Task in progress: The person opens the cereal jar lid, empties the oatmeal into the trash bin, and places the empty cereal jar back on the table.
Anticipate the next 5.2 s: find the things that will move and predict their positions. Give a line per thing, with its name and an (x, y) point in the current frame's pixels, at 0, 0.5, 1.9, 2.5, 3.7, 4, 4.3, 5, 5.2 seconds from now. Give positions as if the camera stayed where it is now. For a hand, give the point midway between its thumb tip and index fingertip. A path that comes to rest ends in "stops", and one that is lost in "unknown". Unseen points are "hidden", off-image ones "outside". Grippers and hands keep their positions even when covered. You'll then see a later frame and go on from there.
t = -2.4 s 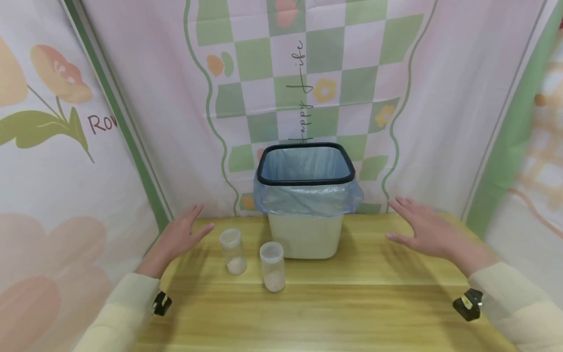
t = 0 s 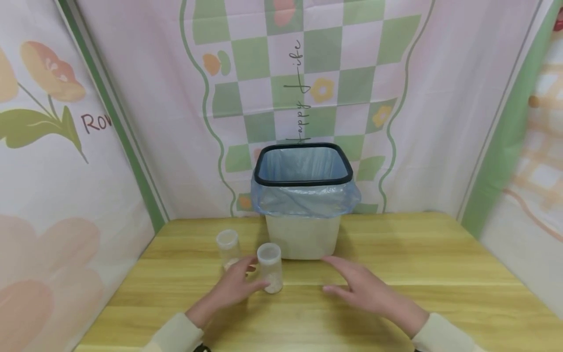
clear plastic oatmeal jar: (271, 272) (271, 272) (288, 281) (294, 283) (297, 293) (296, 296) (298, 294) (298, 285) (298, 286)
round translucent jar lid: (268, 253) (269, 253) (295, 261) (307, 265) (313, 271) (313, 274) (314, 273) stops
left hand: (276, 267) (285, 266) (303, 277) (311, 282) (314, 289) (312, 294) (313, 292) (317, 286) (317, 288)

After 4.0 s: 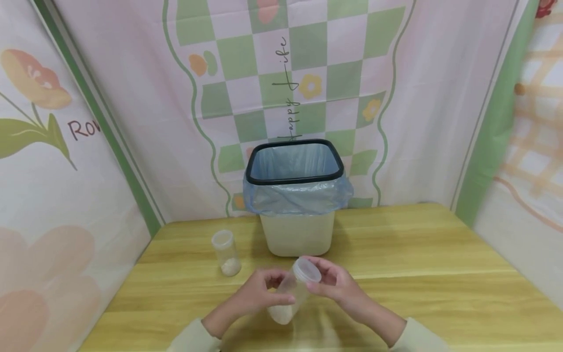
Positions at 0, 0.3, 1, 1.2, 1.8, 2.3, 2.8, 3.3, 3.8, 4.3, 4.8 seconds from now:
clear plastic oatmeal jar: (291, 293) (293, 291) (293, 282) (293, 283) (294, 288) (294, 290) (292, 280) (293, 282) (292, 286) (291, 290) (292, 281)
round translucent jar lid: (307, 271) (308, 269) (310, 264) (310, 265) (309, 266) (309, 268) (306, 259) (309, 265) stops
left hand: (308, 290) (309, 289) (312, 282) (312, 284) (311, 285) (310, 286) (309, 277) (312, 284) stops
right hand: (316, 271) (318, 268) (319, 264) (318, 265) (320, 266) (318, 266) (320, 261) (317, 265) stops

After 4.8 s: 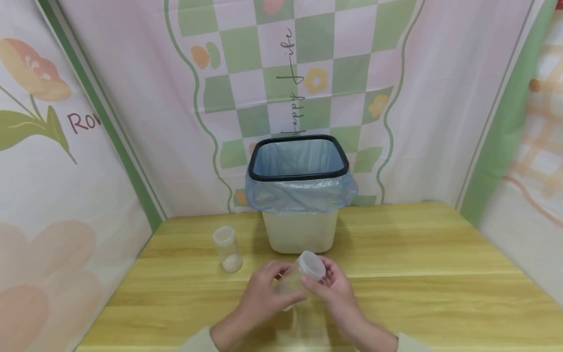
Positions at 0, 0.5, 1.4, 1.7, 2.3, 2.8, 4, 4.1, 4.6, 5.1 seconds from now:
clear plastic oatmeal jar: (294, 281) (296, 284) (298, 292) (293, 281) (293, 280) (295, 289) (294, 284) stops
round translucent jar lid: (311, 265) (315, 269) (312, 268) (308, 260) (311, 266) (308, 264) (310, 265) (310, 265) (313, 258) (326, 252)
right hand: (319, 267) (319, 268) (318, 266) (323, 262) (320, 268) (319, 267) (320, 267) (320, 266) (324, 259) (336, 253)

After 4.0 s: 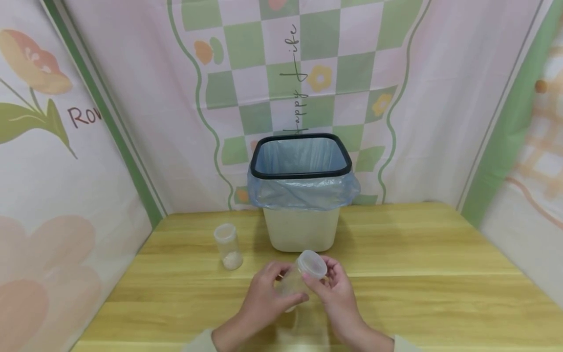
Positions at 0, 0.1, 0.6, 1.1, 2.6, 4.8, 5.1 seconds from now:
round translucent jar lid: (311, 264) (312, 264) (315, 257) (327, 251) (356, 248) hidden hidden
right hand: (321, 266) (321, 265) (325, 259) (338, 252) (365, 249) unknown

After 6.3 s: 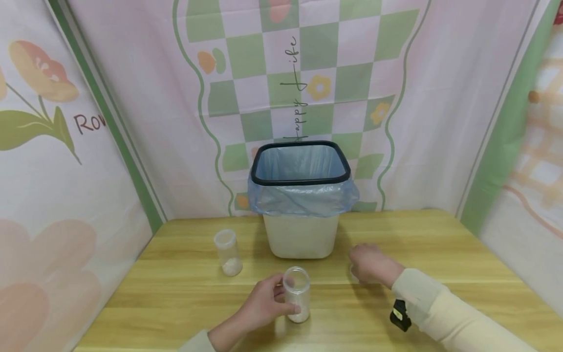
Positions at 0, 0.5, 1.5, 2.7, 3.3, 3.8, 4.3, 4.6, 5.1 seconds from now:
clear plastic oatmeal jar: (297, 294) (297, 295) (297, 295) (305, 289) (306, 289) (307, 290) (308, 292) (308, 291) (316, 286)
left hand: (310, 295) (309, 294) (309, 288) (307, 283) (309, 284) (309, 286) (310, 287) (310, 286) (300, 272)
right hand: (366, 269) (371, 274) (369, 276) (340, 276) (323, 289) (318, 291) (317, 292) (318, 293) (325, 288)

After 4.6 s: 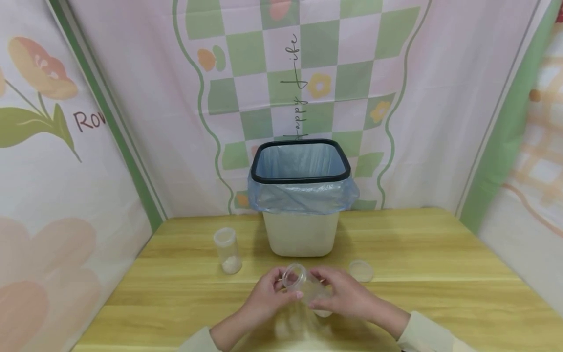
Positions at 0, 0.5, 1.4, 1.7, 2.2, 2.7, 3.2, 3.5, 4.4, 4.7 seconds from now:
clear plastic oatmeal jar: (308, 289) (316, 284) (332, 278) (335, 278) (343, 271) (354, 261) (361, 248) (368, 234) (370, 172) (363, 157)
left hand: (310, 284) (300, 271) (274, 212) (275, 194) (278, 176) (282, 172) stops
right hand: (317, 291) (325, 286) (341, 278) (344, 278) (353, 271) (364, 262) (373, 249) (380, 235) (383, 175) (374, 159)

